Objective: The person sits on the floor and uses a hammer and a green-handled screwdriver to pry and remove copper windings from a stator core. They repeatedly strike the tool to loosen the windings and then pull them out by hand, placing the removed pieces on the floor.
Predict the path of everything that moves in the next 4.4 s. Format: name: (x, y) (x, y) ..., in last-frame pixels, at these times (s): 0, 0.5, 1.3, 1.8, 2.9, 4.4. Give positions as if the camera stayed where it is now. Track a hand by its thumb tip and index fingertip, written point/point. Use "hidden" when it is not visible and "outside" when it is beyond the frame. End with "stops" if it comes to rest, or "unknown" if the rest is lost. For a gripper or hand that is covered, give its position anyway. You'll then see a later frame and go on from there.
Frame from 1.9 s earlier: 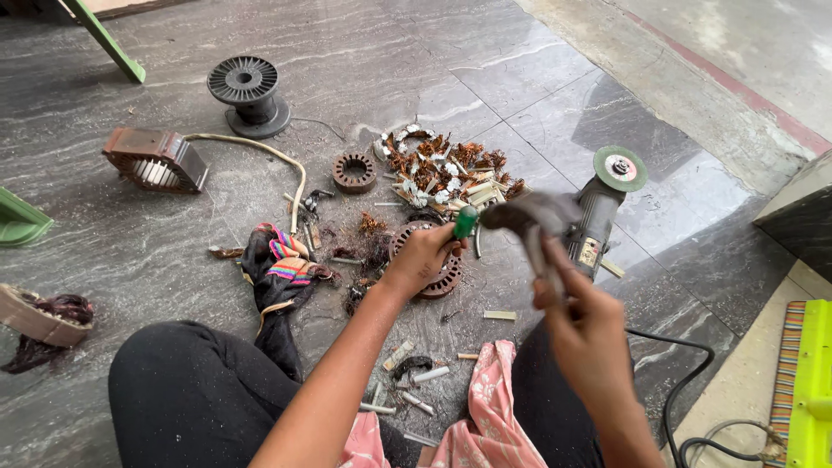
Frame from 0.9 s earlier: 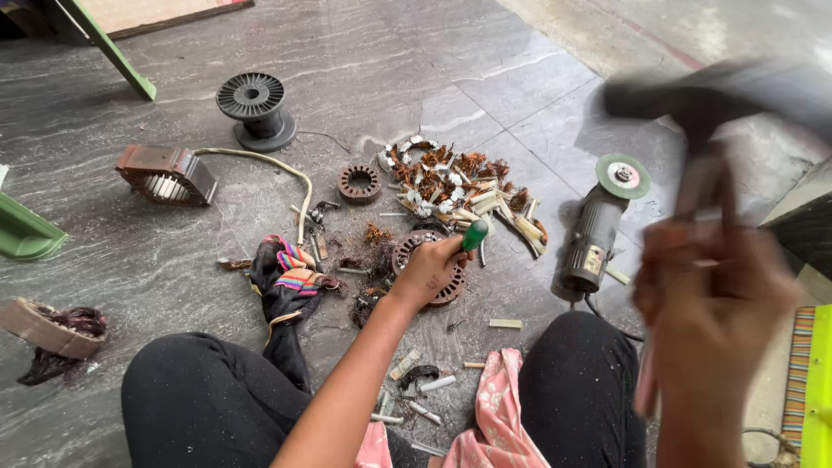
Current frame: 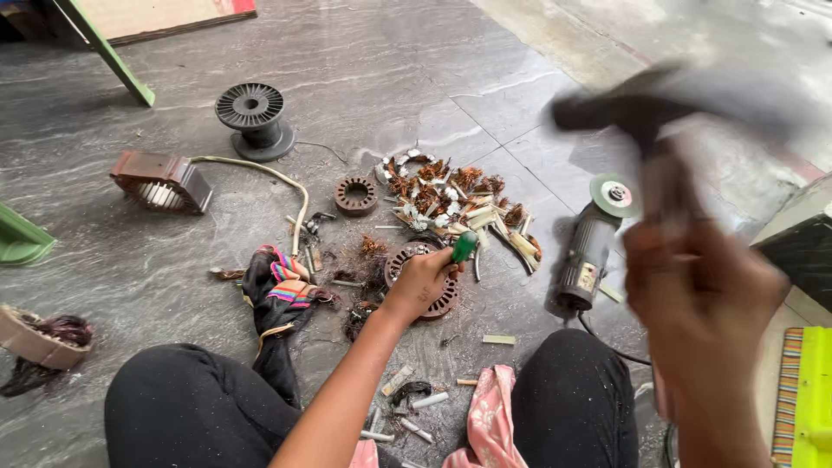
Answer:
steel claw hammer: (663, 169) (733, 151) (514, 257) (515, 270) (550, 235) (770, 300)
green-handled screwdriver: (460, 252) (461, 249) (461, 255) (436, 230) (460, 248) (453, 250)
right hand: (633, 238)/(668, 172) (698, 252)/(713, 188) (512, 274)/(520, 218) (516, 302)/(528, 249) (534, 272)/(555, 219) (761, 217)/(812, 156)

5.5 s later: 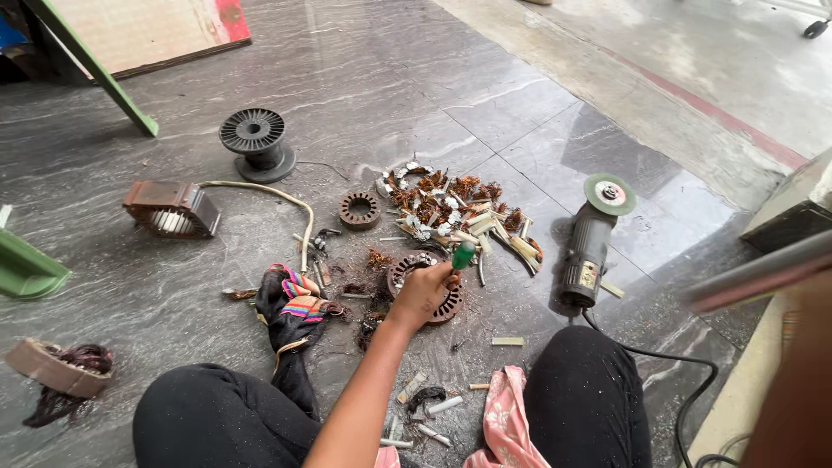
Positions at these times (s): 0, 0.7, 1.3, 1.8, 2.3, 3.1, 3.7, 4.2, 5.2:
steel claw hammer: (780, 266) (517, 262) (550, 254) (513, 265) (507, 268) (651, 189) (780, 172) (663, 176) (509, 268)
green-handled screwdriver: (460, 260) (441, 255) (457, 265) (451, 266) (441, 257) (452, 270) stops
left hand: (451, 275)/(456, 275) (448, 284)/(456, 284) (442, 282)/(448, 277) (445, 284)/(453, 284) (443, 287)/(449, 288) stops
right hand: (763, 233)/(822, 202) (511, 278)/(518, 264) (540, 278)/(551, 264) (507, 300)/(512, 250) (499, 296)/(511, 243) (636, 259)/(627, 242) (692, 234)/(696, 234) (637, 250)/(632, 254) (506, 306)/(513, 255)

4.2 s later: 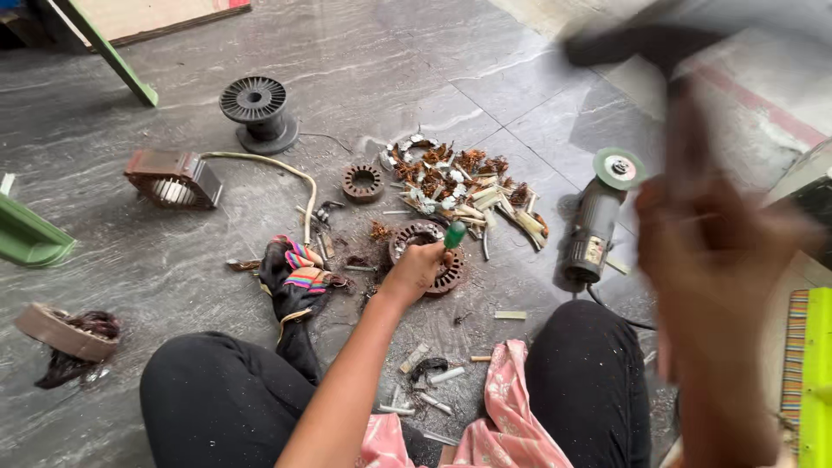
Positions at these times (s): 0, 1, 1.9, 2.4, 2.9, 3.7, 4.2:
steel claw hammer: (685, 130) (515, 235) (764, 191) (637, 229) (571, 242) (515, 248) (519, 230)
green-handled screwdriver: (452, 239) (450, 242) (460, 240) (461, 233) (464, 233) (461, 229) (458, 223)
left hand: (442, 254)/(452, 259) (442, 252)/(447, 260) (448, 253)/(453, 258) (461, 251)/(462, 247) (460, 241)/(461, 249) stops
right hand: (653, 211)/(647, 215) (510, 274)/(519, 222) (565, 267)/(566, 250) (619, 283)/(659, 211) (565, 287)/(582, 237) (531, 273)/(517, 303) (525, 232)/(521, 280)

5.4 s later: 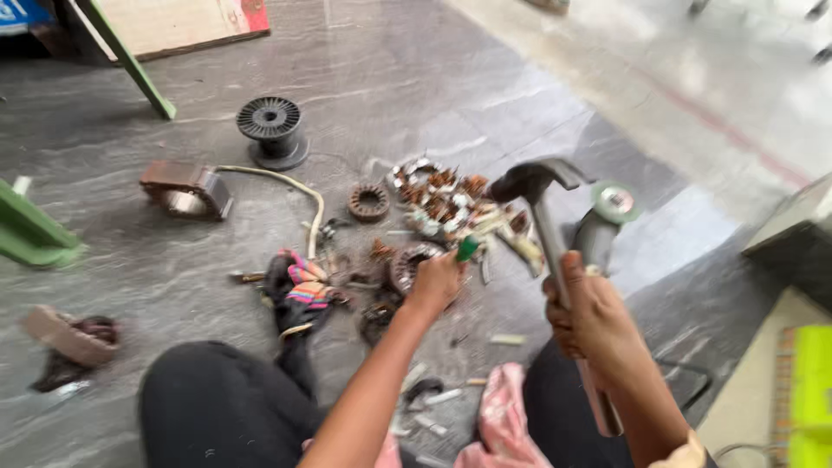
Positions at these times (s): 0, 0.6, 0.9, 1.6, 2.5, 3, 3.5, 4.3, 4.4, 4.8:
steel claw hammer: (550, 241) (633, 208) (569, 262) (553, 229) (511, 273) (765, 257) (661, 178) (694, 196) (498, 264) (735, 243)
right hand: (578, 272)/(559, 316) (650, 253)/(620, 297) (556, 260)/(531, 297) (579, 267)/(577, 317) (546, 271)/(535, 291) (794, 254)/(708, 306) (659, 231)/(625, 282) (641, 260)/(616, 268) (520, 263)/(520, 296) (742, 246)/(691, 274)

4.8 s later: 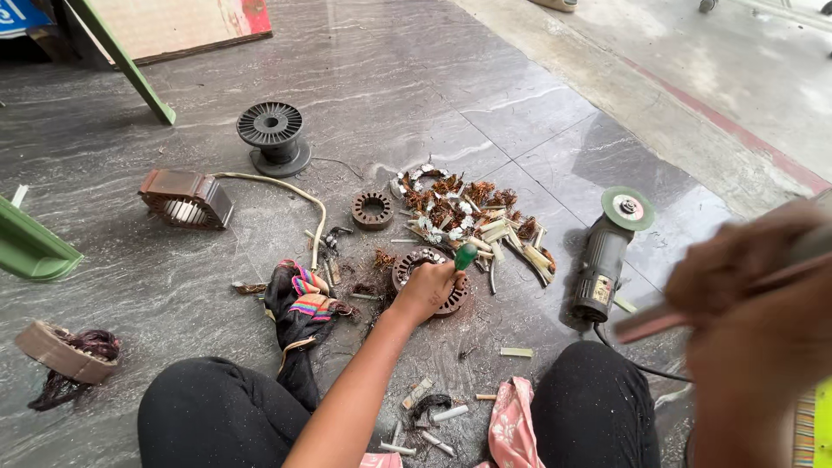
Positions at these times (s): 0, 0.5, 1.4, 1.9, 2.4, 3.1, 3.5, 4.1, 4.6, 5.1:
steel claw hammer: (780, 266) (756, 280) (519, 323) (499, 290) (593, 269) (535, 275) (765, 297) (756, 270) (739, 329) (724, 221)
green-handled screwdriver: (463, 260) (466, 262) (455, 263) (457, 261) (459, 262) (455, 263) (457, 262) (460, 260) (456, 261) (446, 256)
left hand: (460, 271)/(458, 278) (463, 272)/(461, 283) (452, 271)/(452, 276) (451, 271)/(453, 274) (454, 274)/(450, 278) (451, 273)/(449, 277) (451, 273)/(449, 276) (453, 270)/(446, 280) (450, 267)/(444, 271) (439, 268)/(433, 281)
right hand: (789, 271)/(729, 299) (687, 258)/(680, 292) (541, 345)/(536, 384) (530, 298)/(516, 325) (595, 300)/(572, 316) (541, 290)/(535, 327) (672, 305)/(638, 336) (658, 291)/(630, 299) (792, 318)/(732, 340) (687, 318)/(651, 342)

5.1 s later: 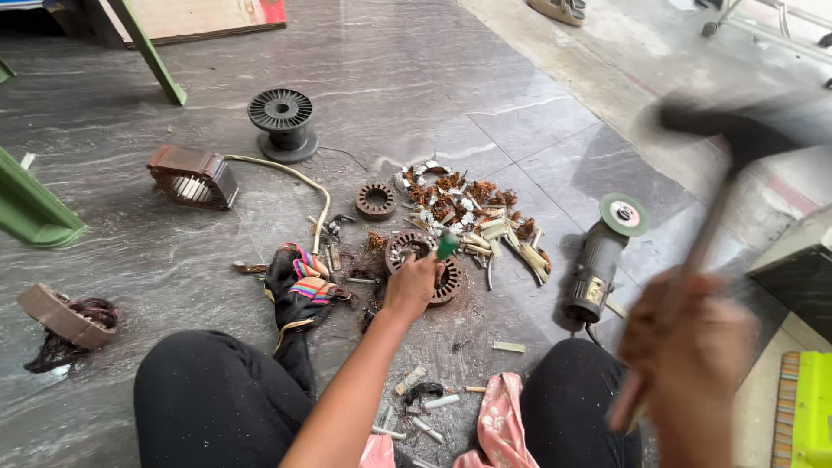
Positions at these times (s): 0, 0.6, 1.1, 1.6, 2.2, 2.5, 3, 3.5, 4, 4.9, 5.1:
steel claw hammer: (712, 221) (707, 167) (580, 213) (522, 244) (534, 240) (721, 232) (692, 299) (532, 287) (509, 342) (510, 353) (509, 355)
green-handled screwdriver: (445, 250) (445, 249) (449, 249) (450, 253) (445, 253) (446, 253) (445, 249) (437, 242) (380, 206) (372, 258) (369, 195)
round stator core with winding remnants: (413, 257) (413, 257) (413, 257) (413, 257) (413, 257) (413, 257) (413, 257) (413, 257) (427, 267) (443, 295) (431, 266)
left hand: (438, 261)/(431, 274) (439, 261)/(434, 273) (432, 265)/(436, 265) (438, 256)/(438, 262) (435, 259)/(434, 268) (437, 262)/(434, 271) (436, 259)/(436, 267) (433, 255)/(432, 267) (392, 212)/(403, 219) (391, 256)/(382, 256) (388, 216)/(399, 228)
right hand: (674, 311)/(639, 335) (676, 256)/(636, 284) (601, 266)/(585, 308) (521, 266)/(512, 308) (541, 277)/(526, 320) (630, 273)/(597, 289) (707, 275)/(680, 294) (531, 307)/(524, 349) (504, 332)/(512, 358) stops

